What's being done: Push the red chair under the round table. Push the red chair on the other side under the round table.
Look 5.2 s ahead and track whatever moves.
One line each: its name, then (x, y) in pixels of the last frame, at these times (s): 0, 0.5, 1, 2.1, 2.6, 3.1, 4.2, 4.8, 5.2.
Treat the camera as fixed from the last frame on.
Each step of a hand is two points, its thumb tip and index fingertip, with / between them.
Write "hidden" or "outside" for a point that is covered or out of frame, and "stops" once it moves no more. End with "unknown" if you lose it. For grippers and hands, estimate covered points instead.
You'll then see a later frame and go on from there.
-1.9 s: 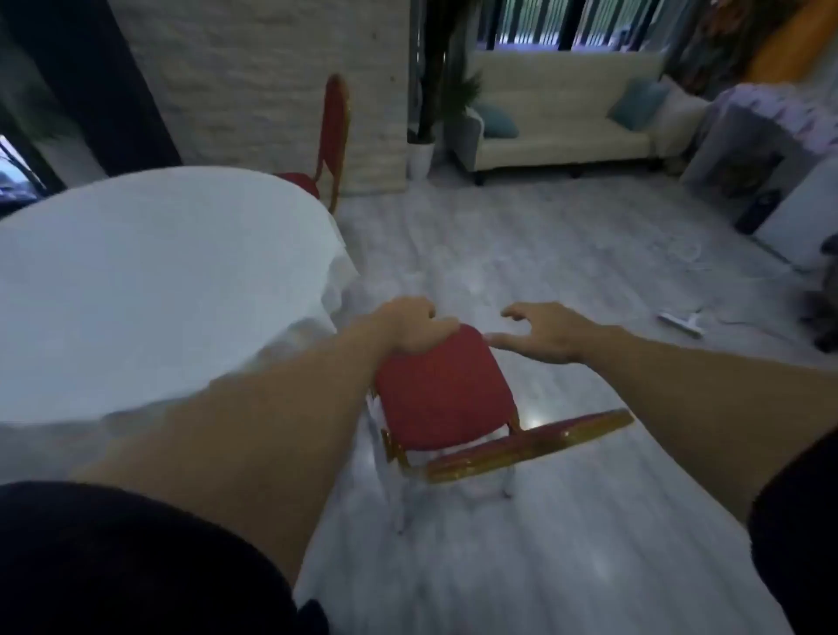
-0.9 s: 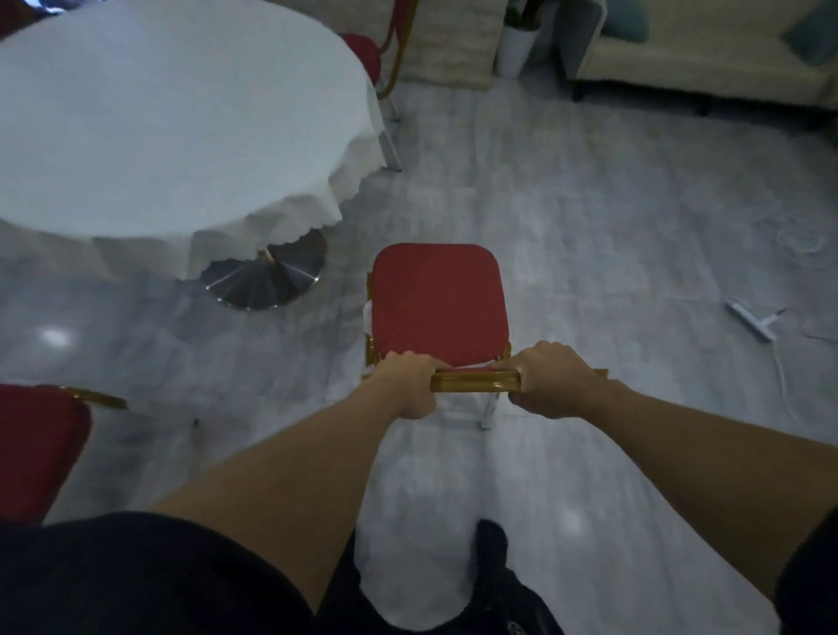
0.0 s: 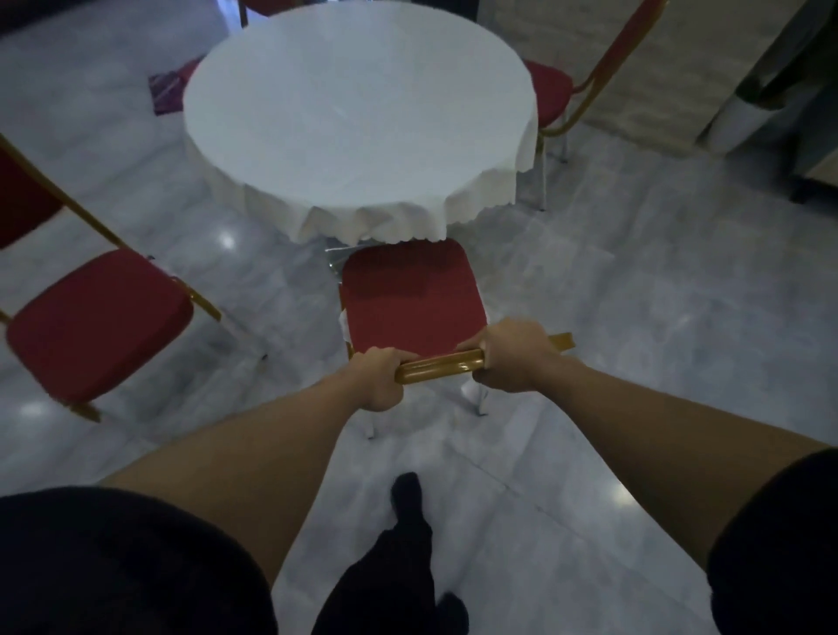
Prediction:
red chair with gold frame: (414, 309) (402, 285) (433, 291) stops
red chair with gold frame: (560, 92) (560, 92) (560, 92) (560, 92) (560, 92) (560, 92) (570, 47) (572, 42) (587, 47)
left hand: (390, 383)/(429, 371) (373, 286)/(410, 277) (474, 179)/(447, 191) outside outside outside outside outside outside
right hand: (477, 364)/(462, 370) (447, 263)/(429, 269) (499, 168)/(511, 186) outside outside outside outside outside outside

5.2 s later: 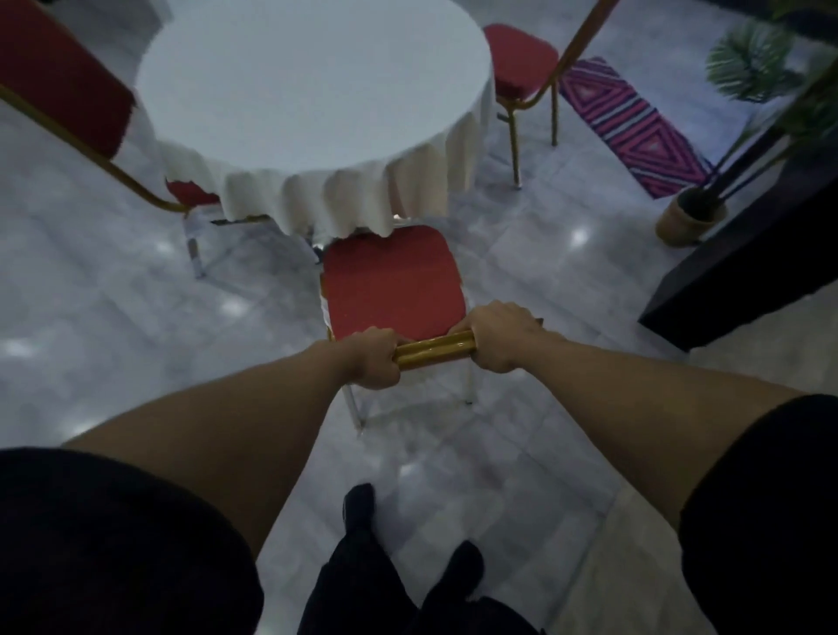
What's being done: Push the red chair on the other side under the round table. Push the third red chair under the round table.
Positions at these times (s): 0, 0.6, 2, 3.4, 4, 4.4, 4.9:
red chair with gold frame: (394, 293) (392, 253) (436, 234) stops
red dotted chair with gold legs: (524, 65) (524, 65) (524, 65) (524, 65) (546, 15) (539, 28) (517, 32)
left hand: (391, 371)/(416, 362) (394, 263)/(405, 262) (572, 7)/(541, 18) outside outside outside outside
right hand: (476, 346)/(443, 342) (459, 249)/(442, 245) outside/(585, 7) outside outside outside outside

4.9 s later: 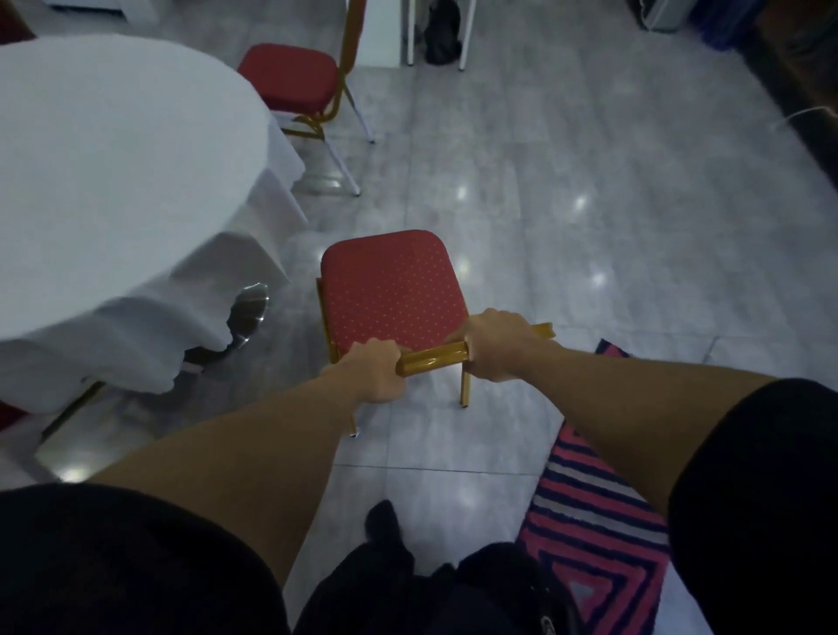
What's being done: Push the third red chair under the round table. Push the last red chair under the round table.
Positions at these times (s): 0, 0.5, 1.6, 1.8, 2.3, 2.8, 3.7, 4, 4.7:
red dotted chair with gold legs: (394, 299) (356, 303) (291, 297) (289, 297) (317, 269) stops
red chair with white-wrapped legs: (297, 81) (297, 81) (297, 81) (297, 81) (297, 81) (297, 81) (297, 81) (307, 23) (298, 61)
left hand: (393, 378)/(414, 371) (419, 360)/(431, 349) (338, 268)/(347, 254) (330, 260)/(338, 252) (338, 126)/(324, 155) (365, 16)/(342, 36) outside outside outside
right hand: (464, 354)/(444, 358) (473, 312)/(467, 324) (362, 216)/(351, 232) (354, 208)/(354, 215) (339, 115)/(340, 125) (371, 3)/(363, 9) outside outside outside

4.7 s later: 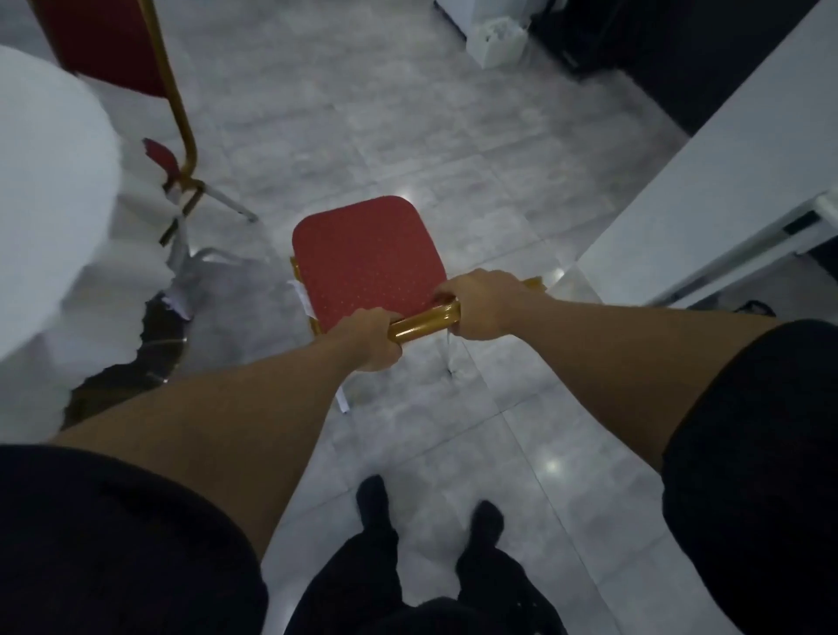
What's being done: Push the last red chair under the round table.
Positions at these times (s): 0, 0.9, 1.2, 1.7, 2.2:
red chair with white-wrapped legs: (372, 271) (350, 247) (335, 240) (331, 240) (238, 234)
left hand: (395, 348)/(408, 338) (392, 314)/(398, 297) (385, 307)/(394, 288) (393, 298)/(388, 282) (289, 284)/(293, 268)
right hand: (450, 325)/(432, 308) (429, 260)/(416, 276) (412, 244)/(423, 251) (401, 232)/(394, 258) (299, 220)/(290, 246)

